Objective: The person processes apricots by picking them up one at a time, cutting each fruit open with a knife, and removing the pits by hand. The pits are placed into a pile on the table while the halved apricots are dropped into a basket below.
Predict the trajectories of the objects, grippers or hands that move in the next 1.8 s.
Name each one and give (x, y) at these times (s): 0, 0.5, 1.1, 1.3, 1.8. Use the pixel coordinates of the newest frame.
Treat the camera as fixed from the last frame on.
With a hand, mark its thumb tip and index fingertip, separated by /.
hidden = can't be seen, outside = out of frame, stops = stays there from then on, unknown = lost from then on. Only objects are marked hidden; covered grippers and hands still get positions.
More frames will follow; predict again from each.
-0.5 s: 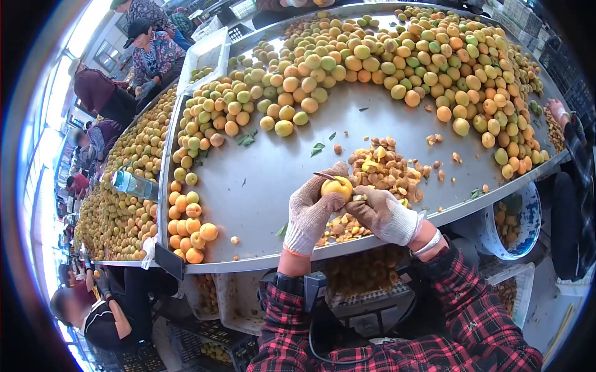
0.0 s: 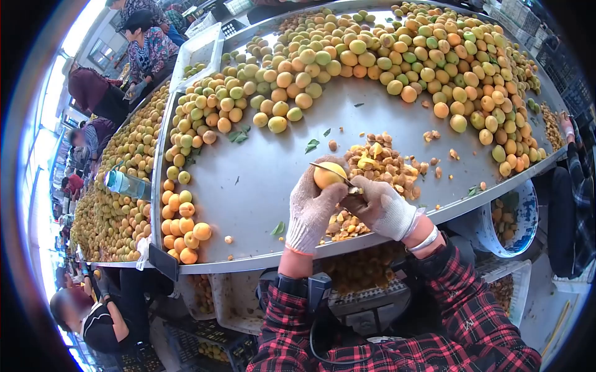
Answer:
small knife: (339, 177) (339, 176) (339, 180) (341, 185) (339, 191)
left hand: (335, 182)/(339, 161) (341, 184)/(338, 163) (337, 179)/(339, 162) (343, 193)/(330, 160) (341, 179)/(338, 161)

